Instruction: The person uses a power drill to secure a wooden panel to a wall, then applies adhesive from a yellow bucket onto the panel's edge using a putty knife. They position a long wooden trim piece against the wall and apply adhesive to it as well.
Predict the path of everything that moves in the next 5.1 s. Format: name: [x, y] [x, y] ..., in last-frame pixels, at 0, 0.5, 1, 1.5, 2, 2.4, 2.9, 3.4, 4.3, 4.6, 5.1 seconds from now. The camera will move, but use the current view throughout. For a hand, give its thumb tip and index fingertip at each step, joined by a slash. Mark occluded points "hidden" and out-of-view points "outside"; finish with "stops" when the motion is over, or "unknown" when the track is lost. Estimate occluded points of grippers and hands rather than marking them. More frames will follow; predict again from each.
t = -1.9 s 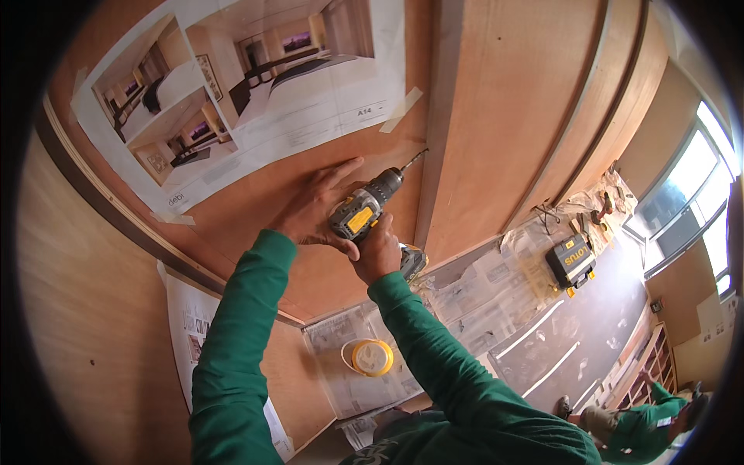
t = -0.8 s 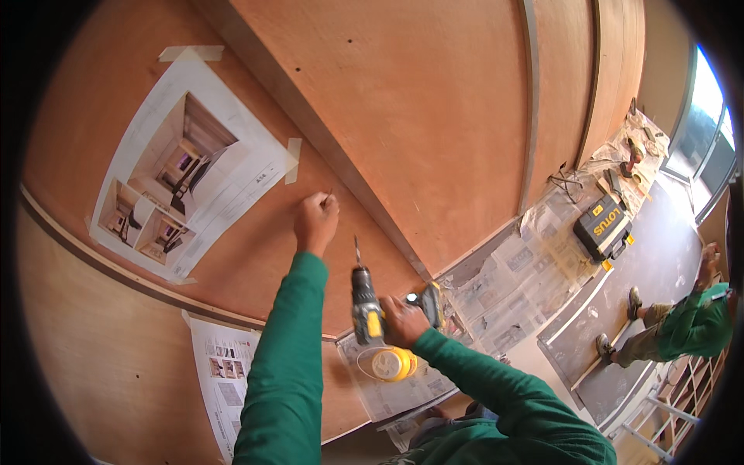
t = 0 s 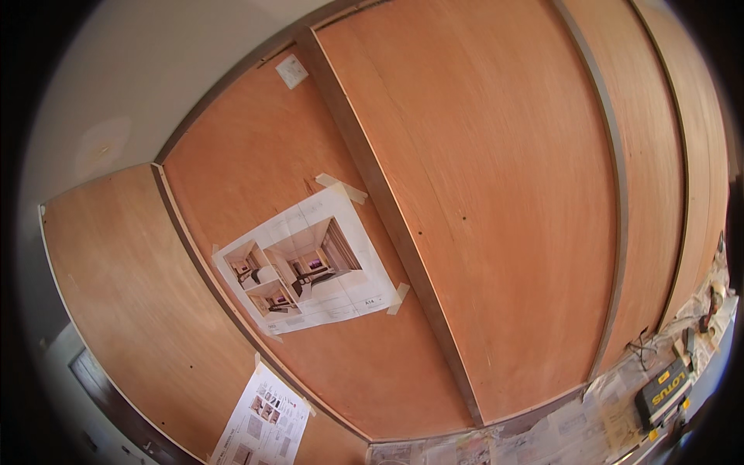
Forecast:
grey and yellow cordless drill: outside outside outside outside [581, 435] [574, 440] stops
left hand: outside outside outside outside outside outside outside outside outside/[410, 453] outside/[419, 463] [395, 461]/[393, 446]
right hand: outside outside outside outside [565, 447]/[574, 450] [562, 451]/[572, 451] [568, 461]/[585, 461] outside outside outside outside

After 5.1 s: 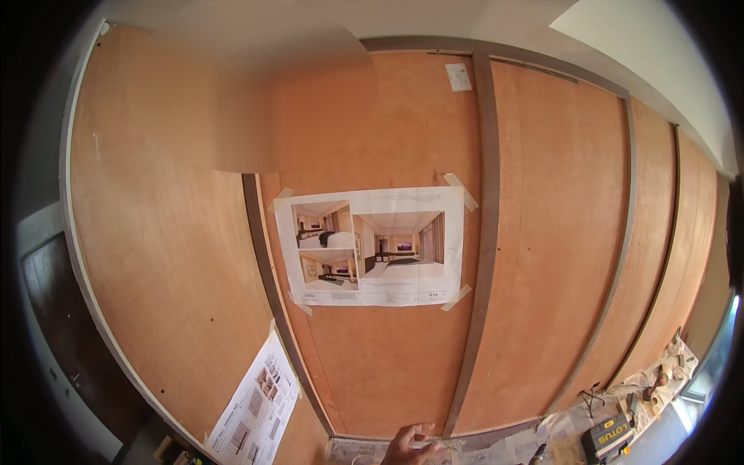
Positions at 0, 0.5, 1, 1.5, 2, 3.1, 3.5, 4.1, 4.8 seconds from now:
left hand: [438, 444]/[433, 431] [402, 447]/[394, 437] [405, 448]/[398, 436] [432, 405]/[421, 392] [418, 437]/[414, 434] outside/[399, 464] outside outside outside

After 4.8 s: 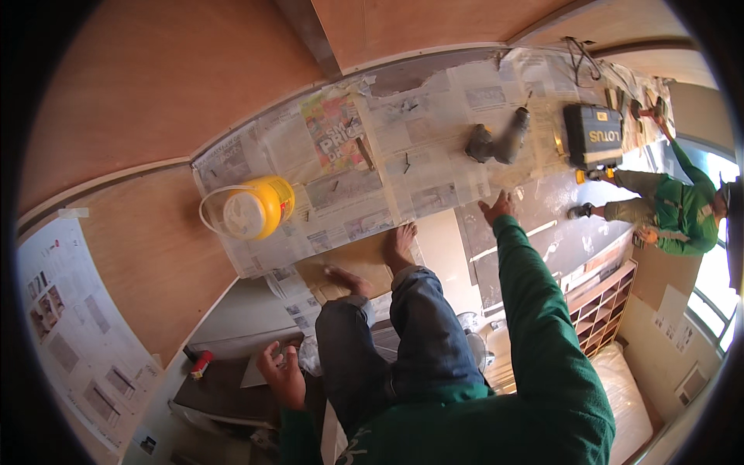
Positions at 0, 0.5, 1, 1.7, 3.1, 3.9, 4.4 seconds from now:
left hand: [289, 351]/[275, 344] [314, 298]/[295, 291] [314, 301]/[302, 304] [421, 290]/[411, 293] [474, 296]/[471, 297] [456, 333]/[459, 332] [426, 334]/[418, 334]
right hand: [478, 204]/[504, 189] [474, 192]/[499, 164] [476, 188]/[502, 158] [497, 213]/[497, 203] [443, 229]/[442, 226] [456, 253]/[455, 249] [412, 283]/[408, 284]

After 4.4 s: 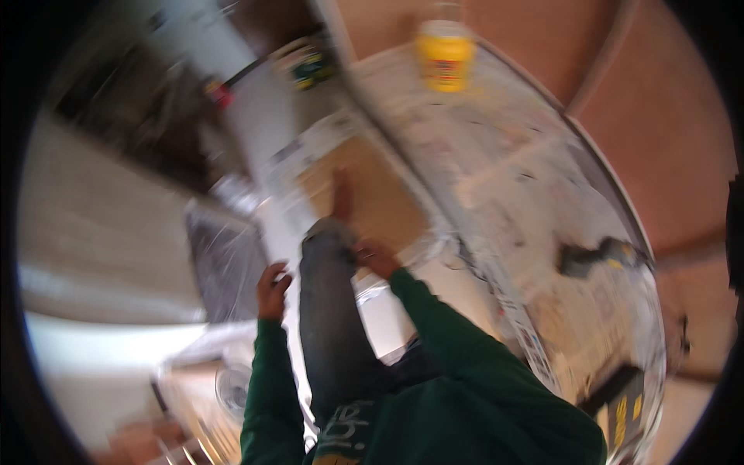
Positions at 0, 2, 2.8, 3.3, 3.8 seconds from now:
left hand: [288, 280]/[285, 270] [317, 265]/[316, 265] [317, 291]/[319, 277] [316, 295]/[319, 289] [295, 198]/[278, 181]
right hand: [356, 258]/[352, 255] [375, 260]/[375, 264] [385, 277]/[380, 263] [371, 290]/[366, 284] [436, 141]/[446, 122]

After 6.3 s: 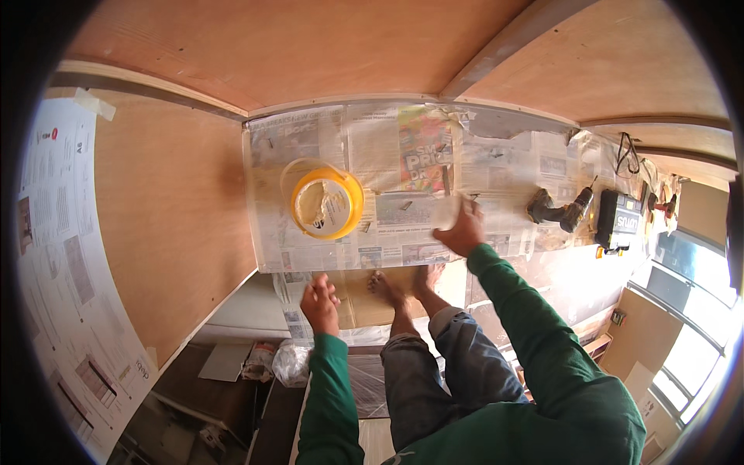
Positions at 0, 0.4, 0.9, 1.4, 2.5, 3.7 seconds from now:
round white bucket lid: [456, 215] [491, 216] stops
thin dark putty knife: [446, 179] [446, 179] [442, 181] [501, 287] hidden [536, 323]
left hand: [322, 280]/[327, 279] [368, 314]/[362, 312] [350, 299]/[334, 294] unknown
right hand: [433, 235]/[460, 195] [455, 199]/[466, 189] [446, 188]/[451, 187] [494, 300]/[496, 286] [557, 249]/[554, 247] [524, 327]/[522, 325]

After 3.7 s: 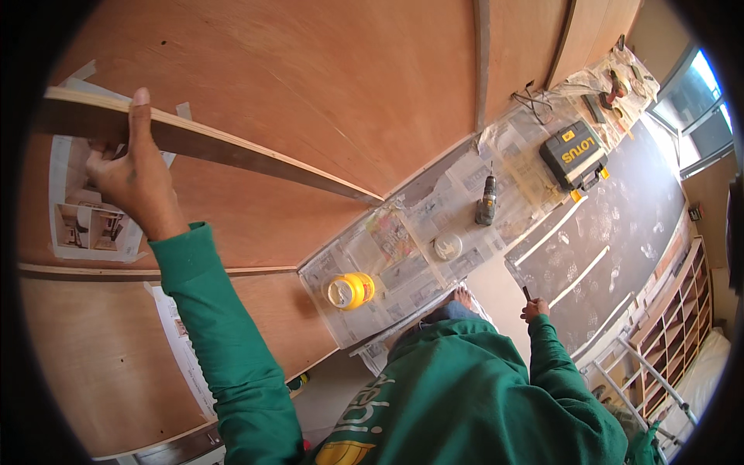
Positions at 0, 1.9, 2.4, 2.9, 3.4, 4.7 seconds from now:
long wooden trim strip: [215, 145] hidden [231, 216] [226, 292] [245, 386] outside
thin dark putty knife: [527, 295] [538, 301] [526, 325] [527, 298] [522, 292] hidden
right hand: [529, 303]/[528, 302] [541, 312]/[540, 312] [529, 334]/[528, 334] [530, 309]/[529, 307] [516, 306]/[522, 294] [339, 250]/[343, 242]

